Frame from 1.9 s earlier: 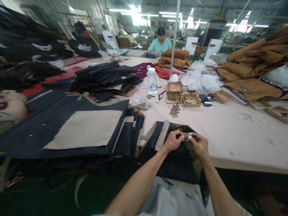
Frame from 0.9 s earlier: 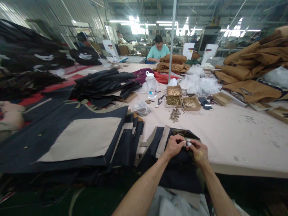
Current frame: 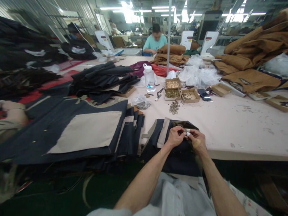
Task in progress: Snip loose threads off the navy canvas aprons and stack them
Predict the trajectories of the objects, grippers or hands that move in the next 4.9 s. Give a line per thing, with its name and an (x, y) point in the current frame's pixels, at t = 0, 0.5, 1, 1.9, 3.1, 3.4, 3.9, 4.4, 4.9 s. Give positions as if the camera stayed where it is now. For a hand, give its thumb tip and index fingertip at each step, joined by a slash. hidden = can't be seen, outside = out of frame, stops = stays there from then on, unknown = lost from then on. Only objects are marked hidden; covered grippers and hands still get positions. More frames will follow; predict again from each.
left hand: (185, 134)/(185, 133) (184, 134)/(186, 132) (183, 129)/(183, 129) (182, 128)/(181, 127) (184, 134)/(185, 133) (186, 134)/(186, 133) (187, 132)/(187, 133) (191, 136)/(190, 135) (189, 134)/(190, 134)
right hand: (187, 133)/(187, 130) (189, 130)/(189, 128) (187, 135)/(182, 131) (187, 135)/(182, 133) (189, 134)/(187, 133) (190, 132)/(190, 131) (196, 134)/(195, 133) (195, 135)/(193, 134) (195, 135)/(193, 134)

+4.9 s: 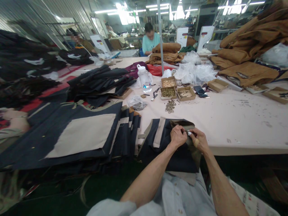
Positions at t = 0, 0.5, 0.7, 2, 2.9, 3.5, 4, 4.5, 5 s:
left hand: (185, 132)/(185, 132) (183, 132)/(184, 132) (184, 131)/(184, 132) (183, 133)/(183, 133) (183, 133)/(184, 132) (181, 132)/(182, 130) (177, 130)/(176, 129) (176, 130)/(175, 129) (174, 131)/(175, 129)
right hand: (190, 133)/(188, 133) (190, 133)/(189, 133) (190, 134)/(189, 134) (186, 137)/(184, 133) (186, 134)/(187, 135) (184, 132)/(185, 131) (181, 131)/(180, 129) (179, 133)/(178, 130) (181, 134)/(179, 131)

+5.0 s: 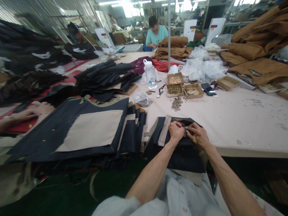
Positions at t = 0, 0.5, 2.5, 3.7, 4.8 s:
right hand: (188, 132)/(186, 129) (188, 130)/(187, 130) (187, 102)/(187, 102) (187, 131)/(186, 131) (188, 129)/(189, 127)

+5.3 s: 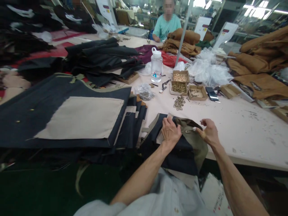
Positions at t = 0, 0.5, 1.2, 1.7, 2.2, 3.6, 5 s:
navy canvas apron with beige panels: (176, 148) (179, 149) (178, 144) (187, 164) (188, 169) (203, 173) (198, 169)
left hand: (178, 126)/(173, 120) (192, 134)/(190, 127) (148, 160)/(141, 157) (150, 164)/(150, 159) (150, 159)/(151, 154) (209, 186)/(197, 180) (168, 212)/(174, 180)
right hand: (196, 129)/(199, 124) (204, 123)/(203, 123) (196, 172)/(198, 166) outside outside outside (234, 192)/(234, 179)

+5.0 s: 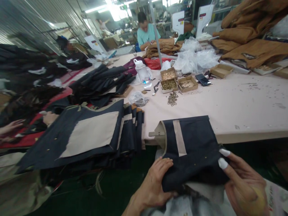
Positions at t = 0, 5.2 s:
navy canvas apron with beige panels: (76, 135) (43, 139)
left hand: (173, 196)/(174, 168) (78, 88)/(71, 97)

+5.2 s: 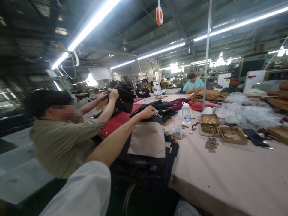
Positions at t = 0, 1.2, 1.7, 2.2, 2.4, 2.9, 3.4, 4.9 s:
navy canvas apron with beige panels: (142, 133) (237, 171) (223, 152) (219, 159) (218, 163) (215, 167) (213, 166) (210, 170)
left hand: (159, 112)/(153, 116) (208, 140)/(205, 137) (192, 154)/(193, 152) (213, 170)/(211, 161) (268, 215)/(267, 207) (251, 192)/(248, 188) (233, 166)/(236, 165) (244, 175)/(234, 171)

